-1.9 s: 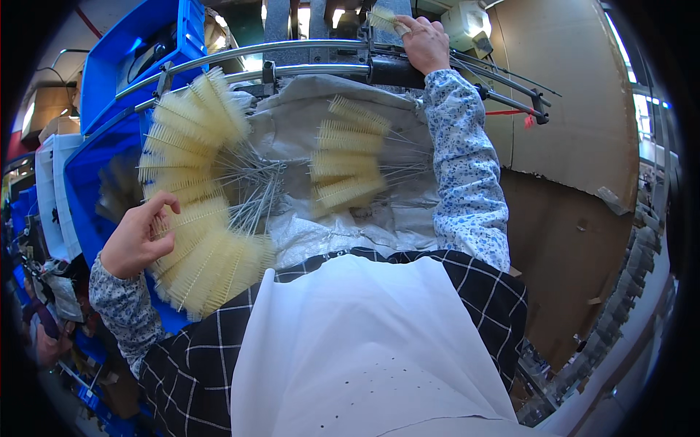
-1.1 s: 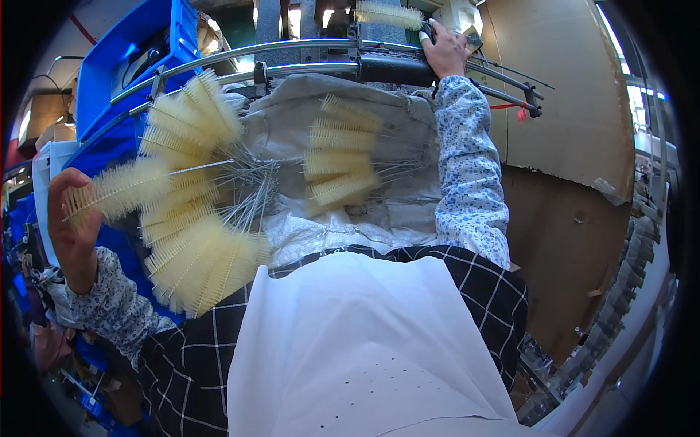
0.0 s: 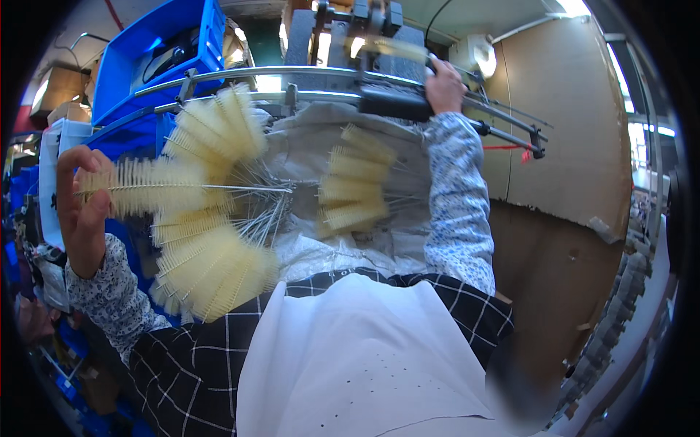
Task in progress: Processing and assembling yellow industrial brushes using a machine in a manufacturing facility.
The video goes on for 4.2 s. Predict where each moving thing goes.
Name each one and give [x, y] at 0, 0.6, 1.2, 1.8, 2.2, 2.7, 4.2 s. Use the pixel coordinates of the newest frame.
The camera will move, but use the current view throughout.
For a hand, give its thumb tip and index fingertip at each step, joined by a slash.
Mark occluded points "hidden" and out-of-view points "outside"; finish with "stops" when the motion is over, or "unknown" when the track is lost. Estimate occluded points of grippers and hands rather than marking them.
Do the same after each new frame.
yellow wire-stem brush: [398, 49] [452, 70] [343, 185] stops
yellow wire-stem brush: [148, 186] [221, 191] [407, 57] [412, 57] [410, 58] [408, 52] [349, 36]
yellow wire-stem brush: hidden hidden [198, 187] [180, 194] [147, 202] stops
sliding machine carriage with black grip: [395, 104] [418, 111] [418, 111] [418, 111] [418, 111] [418, 111] [336, 96]
left hand: [103, 195]/[97, 154] [190, 199]/[182, 172] [190, 205]/[192, 159] [144, 203]/[143, 184] [108, 217]/[102, 195] [112, 216]/[105, 194] [106, 220]/[94, 196]
right hand: [434, 71]/[435, 59] [490, 103]/[485, 93] [428, 85]/[420, 68] [433, 76]/[427, 63] [433, 76]/[427, 64] [431, 69]/[423, 55] [392, 59]/[391, 50]

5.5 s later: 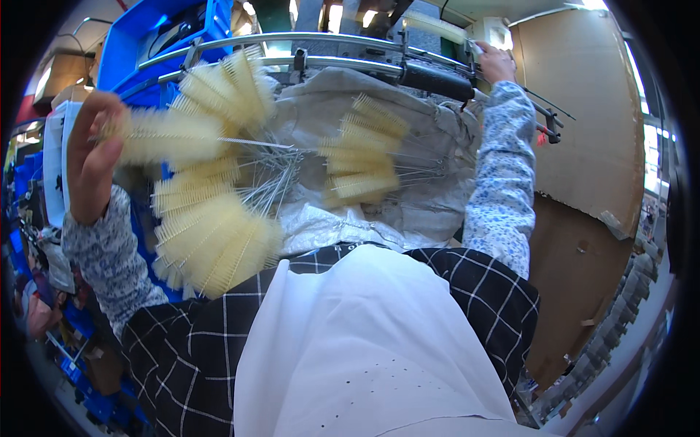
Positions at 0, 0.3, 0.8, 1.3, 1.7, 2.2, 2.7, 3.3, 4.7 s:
yellow wire-stem brush: [436, 27] [428, 80] hidden hidden hidden hidden hidden hidden hidden
yellow wire-stem brush: [167, 135] [227, 110] [413, 32] [419, 28] [414, 20] [423, 24] [365, 10] [423, 23] [373, 145]
yellow wire-stem brush: hidden hidden hidden [203, 173] [189, 175] [102, 152] [96, 158] [116, 148] [420, 27]
sliding machine carriage with black grip: [436, 81] [428, 77] [428, 77] [428, 77] [428, 77] [426, 78] [363, 63] [423, 75] [423, 77]
left hand: [106, 153]/[114, 108] [167, 104]/[179, 69] [183, 170]/[174, 155] [184, 200]/[181, 176] [161, 171]/[157, 158] [46, 192]/[46, 147] [28, 201]/[30, 138] [51, 167]/[60, 123] [167, 238]/[170, 205]
right hand: [482, 49]/[480, 43] [488, 92]/[481, 74] [431, 53]/[424, 37] [440, 41]/[435, 26] [431, 32]/[429, 17] [456, 48]/[461, 36] [407, 30]/[412, 19] [456, 45]/[460, 36] [444, 45]/[441, 31]

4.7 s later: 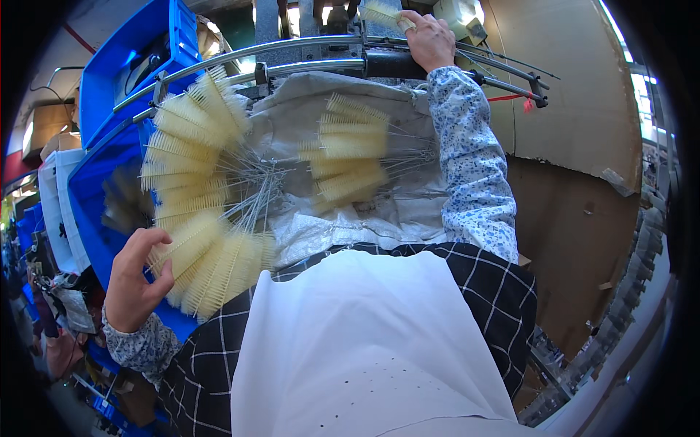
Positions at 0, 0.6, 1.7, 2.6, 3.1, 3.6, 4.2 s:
yellow wire-stem brush: [383, 14] [379, 14] [364, 6] [389, 9] [367, 98] [355, 146] [355, 146]
yellow wire-stem brush: [188, 243] [140, 265] [128, 256] [141, 201] [255, 138] [378, 22] [379, 15]
yellow wire-stem brush: hidden hidden hidden hidden hidden [189, 239] [161, 232]
sliding machine carriage with black grip: [394, 64] [394, 64] [367, 66] [399, 63] stops
left hand: [166, 272]/[163, 241] [99, 298]/[78, 269] [86, 291]/[65, 256] [92, 232]/[77, 189] [194, 147]/[200, 102] [181, 275]/[170, 219] [132, 260]/[121, 237]
right hand: [409, 28]/[404, 14] [403, 27]/[400, 16] [402, 23]/[405, 10] [439, 18]/[434, 9] [439, 75]/[427, 53] [392, 37]/[386, 23] [397, 22]/[388, 10]

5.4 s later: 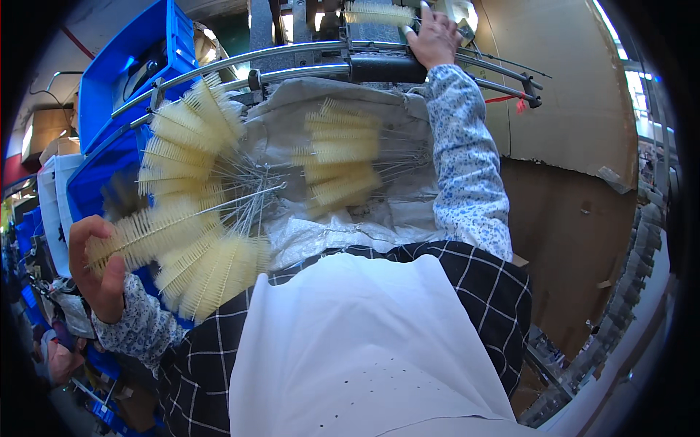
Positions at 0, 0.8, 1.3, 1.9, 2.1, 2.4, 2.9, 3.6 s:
yellow wire-stem brush: [378, 13] [317, 9] [351, 10] [422, 26] hidden hidden hidden hidden
yellow wire-stem brush: [148, 234] [127, 239] [133, 226] [195, 193] [269, 162] [281, 158] [365, 18] [379, 13]
yellow wire-stem brush: hidden hidden hidden hidden hidden hidden [187, 250] [161, 231]
sliding machine carriage with black grip: [387, 69] [318, 68] [353, 66] [386, 68] stops
left hand: [112, 265]/[100, 227] [95, 273]/[80, 236] [100, 261]/[84, 227] [159, 214]/[155, 178] [224, 187]/[228, 148] [246, 240]/[247, 184] [217, 309]/[239, 282] [148, 264]/[133, 230]
right hand: [414, 20]/[419, 6] [356, 25]/[360, 11] [391, 26]/[393, 14] [474, 51]/[466, 41] [410, 109]/[395, 82] [321, 138]/[298, 123] [390, 25]/[380, 11] [396, 22]/[401, 5]

